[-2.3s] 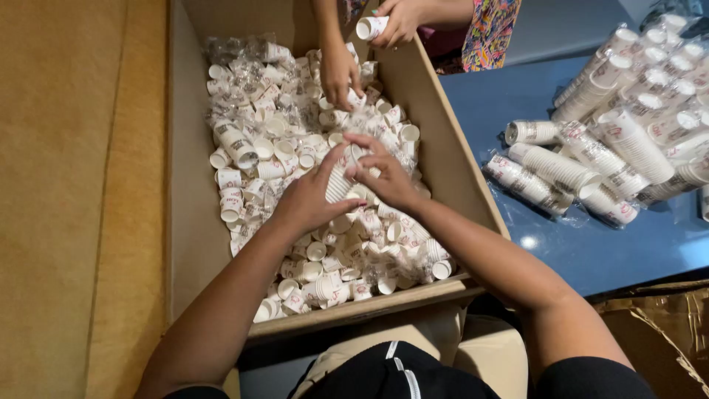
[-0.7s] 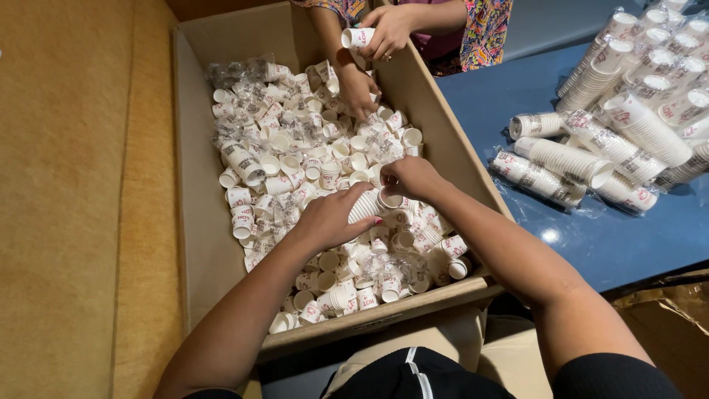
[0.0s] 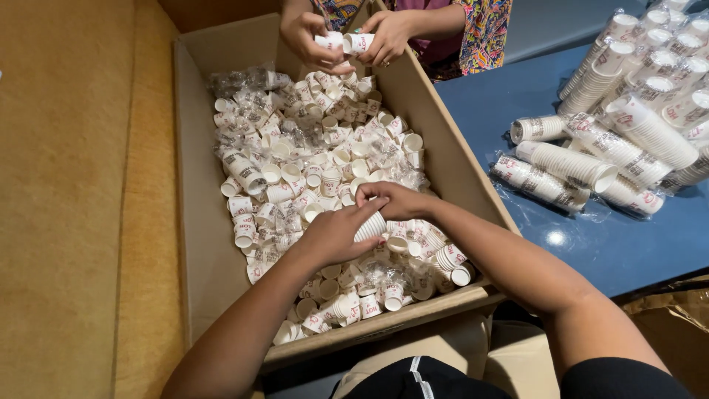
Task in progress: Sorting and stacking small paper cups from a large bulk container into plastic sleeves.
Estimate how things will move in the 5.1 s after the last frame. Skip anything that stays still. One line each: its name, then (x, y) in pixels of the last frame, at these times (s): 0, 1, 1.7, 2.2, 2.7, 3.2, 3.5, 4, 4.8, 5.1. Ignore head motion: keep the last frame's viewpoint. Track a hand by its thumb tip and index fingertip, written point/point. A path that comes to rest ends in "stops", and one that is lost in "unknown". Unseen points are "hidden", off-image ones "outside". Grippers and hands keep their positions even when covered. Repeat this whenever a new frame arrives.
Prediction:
stack of white paper cups: (367, 227) (361, 213) (350, 204) (378, 266) (358, 215) (355, 216) (362, 220) (364, 209) (360, 209) (368, 226)
small white paper cup: hidden hidden hidden hidden (394, 179) (390, 177) (383, 198) hidden hidden hidden
left hand: (381, 241)/(386, 199) (369, 226)/(366, 187) (370, 212)/(346, 169) (384, 288)/(399, 250) (371, 230)/(365, 187) (369, 232)/(361, 181) (378, 237)/(377, 178) (384, 217)/(373, 179) (378, 223)/(359, 175) (382, 243)/(389, 196)
right hand: (376, 217)/(365, 208) (384, 197)/(378, 180) (356, 179)/(348, 162) (386, 257)/(380, 252) (394, 177)/(394, 172) (400, 181)/(387, 176) (379, 203)/(374, 192) (377, 248)/(378, 242) (392, 176)/(391, 171) (371, 218)/(372, 209)

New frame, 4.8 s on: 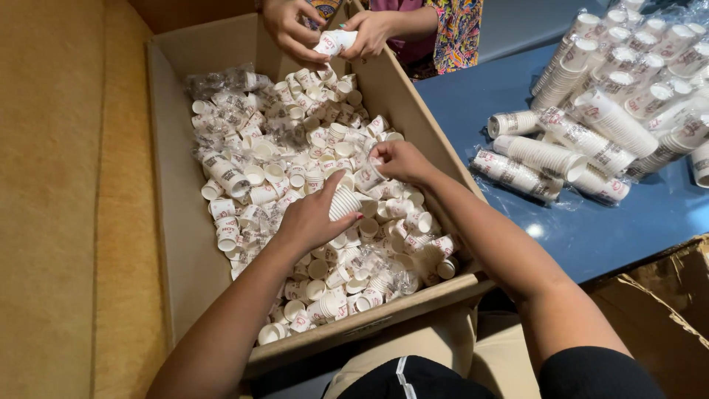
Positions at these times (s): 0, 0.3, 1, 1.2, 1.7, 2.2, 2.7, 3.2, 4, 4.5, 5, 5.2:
stack of white paper cups: (341, 204) (350, 221) (372, 250) (364, 278) (342, 209) (330, 194) (364, 238) (351, 214) (341, 204) (348, 210) (347, 207) (348, 204)
small white paper cup: hidden hidden hidden hidden hidden hidden hidden hidden hidden hidden (375, 187) (362, 177)
left hand: (360, 216)/(339, 170) (364, 236)/(369, 189) (388, 273)/(407, 222) (367, 291)/(410, 258) (353, 224)/(345, 185) (342, 201)/(332, 165) (369, 253)/(382, 212) (361, 227)/(357, 187) (353, 219)/(350, 175) (360, 219)/(348, 179) (356, 222)/(348, 182) (357, 217)/(343, 169)
right hand: (372, 171)/(371, 167) (353, 213)/(354, 204) (410, 240)/(402, 218) (398, 227)/(393, 206) (353, 172)/(362, 157) (358, 170)/(340, 168) (389, 237)/(384, 227) (386, 221)/(380, 209) (358, 180)/(350, 196) (375, 251)/(372, 243) (383, 195)/(375, 178) (369, 174)/(374, 157)

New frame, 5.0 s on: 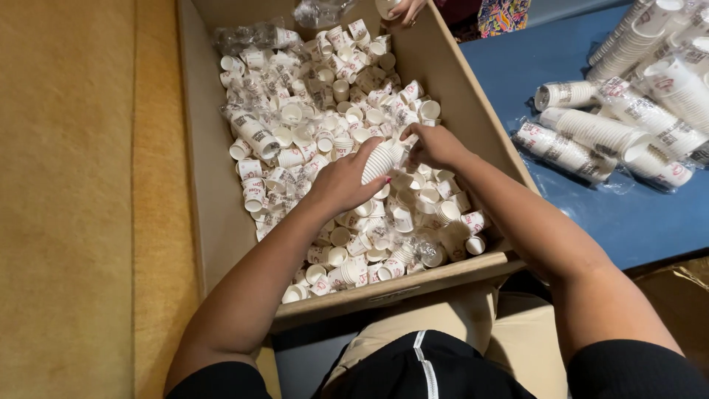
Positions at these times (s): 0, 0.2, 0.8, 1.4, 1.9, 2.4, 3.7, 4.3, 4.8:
stack of white paper cups: (376, 164) (377, 160) (398, 178) (386, 172) (377, 168) (401, 182) (376, 172) (391, 186) (378, 171)
small white paper cup: (404, 149) (393, 134) hidden hidden hidden hidden hidden hidden hidden
small white paper cup: hidden hidden hidden hidden hidden hidden hidden (415, 198) (388, 137)
left hand: (384, 180)/(378, 137) (385, 175)/(374, 123) (407, 192)/(409, 139) (394, 188)/(393, 140) (387, 180)/(372, 128) (406, 196)/(407, 147) (393, 181)/(374, 133) (398, 202)/(398, 155) (389, 188)/(373, 134)
right hand: (412, 157)/(405, 138) (401, 131)/(408, 113) (390, 211)/(388, 205) (414, 179)/(408, 151) (387, 135)/(378, 124) (398, 208)/(400, 200) (385, 140)/(376, 126) (401, 223)/(400, 214) (393, 136)/(389, 146)

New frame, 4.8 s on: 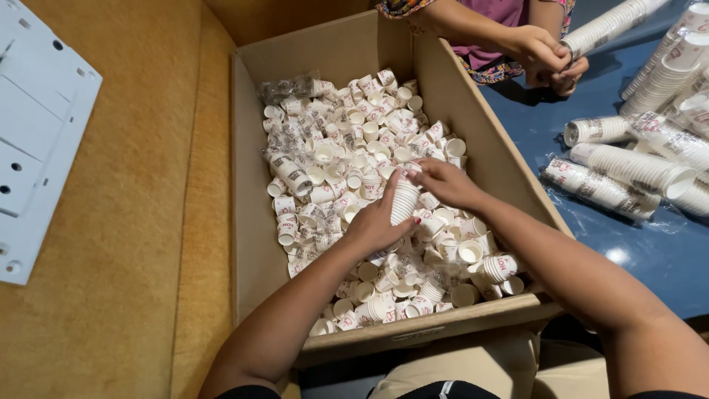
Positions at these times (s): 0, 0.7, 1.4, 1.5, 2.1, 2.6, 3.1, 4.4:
stack of white paper cups: (400, 205) (411, 212) (410, 209) (405, 217) (425, 221) stops
left hand: (410, 222)/(395, 171) (420, 228)/(413, 177) (417, 226)/(402, 172) (418, 226)/(399, 178) (435, 239)/(433, 183) (433, 239)/(432, 185) stops
right hand: (414, 172)/(411, 181) (443, 246)/(447, 237) (420, 163)/(418, 151) (403, 177)/(393, 161) (428, 221)/(422, 211) (412, 227)/(405, 221) (411, 225)/(403, 217) (420, 218)/(412, 206)

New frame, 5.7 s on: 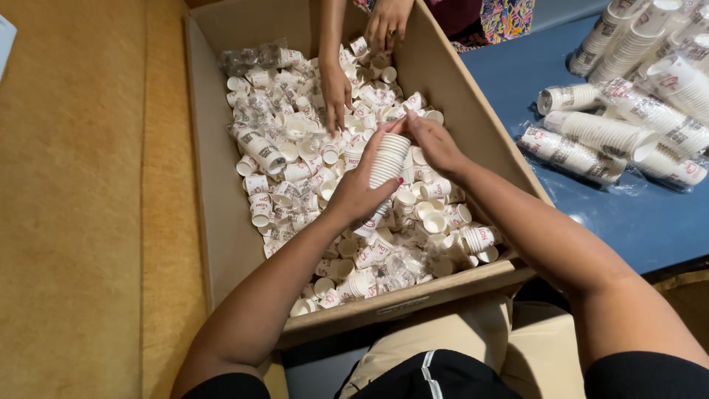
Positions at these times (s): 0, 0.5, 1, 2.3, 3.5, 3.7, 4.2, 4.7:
stack of white paper cups: (382, 180) (386, 181) (435, 211) outside stops
clear plastic sleeve: (403, 266) (403, 266) (403, 266) (403, 266) (501, 153) (559, 166) (656, 187) (628, 161)
left hand: (395, 182)/(373, 128) (402, 181)/(383, 128) (424, 198)/(420, 155) (398, 237)/(406, 196) (481, 151)/(486, 151) (526, 142)/(521, 131) (614, 155)/(613, 154) (600, 120)/(599, 111)
right hand: (406, 120)/(387, 136) (434, 208)/(430, 199) (437, 219)/(437, 149) (605, 225)/(688, 206) (567, 152)/(518, 143) (620, 180)/(584, 154) outside/(703, 184) outside

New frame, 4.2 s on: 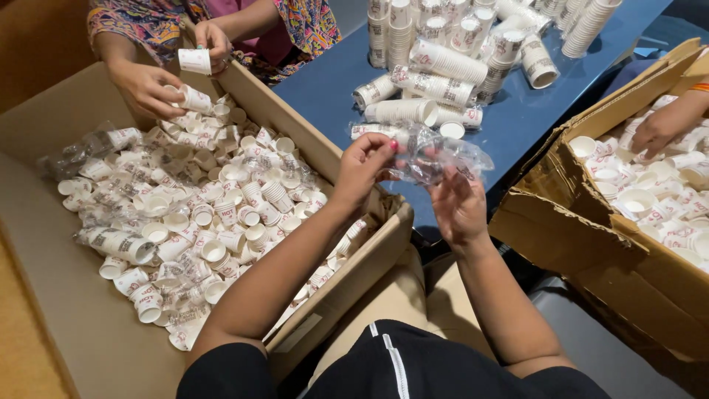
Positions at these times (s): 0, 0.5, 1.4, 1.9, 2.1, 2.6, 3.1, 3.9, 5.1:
stack of white paper cups: (448, 144) (448, 144) (448, 144) (448, 144) (448, 144) (448, 144) (448, 144) (448, 144) (506, 131)
clear plastic sleeve: (436, 156) (414, 142) (433, 141) (434, 141) (432, 146) (433, 154) (575, 137) (442, 90) (506, 139)
left hand: (390, 146)/(392, 145) (367, 122)/(364, 115) (382, 127)/(377, 114) (383, 129)/(379, 115) (378, 126)/(372, 113) (379, 128)/(373, 112) (451, 113)/(459, 92) (434, 127)/(436, 120) (447, 124)/(455, 123)
right hand: (454, 169)/(448, 149) (517, 155)/(532, 140) (471, 163)/(486, 146) (463, 167)/(472, 160) (475, 162)/(482, 161) (521, 159)/(530, 160) (488, 154)/(460, 139) (470, 139)/(468, 138) (466, 156)/(465, 147)

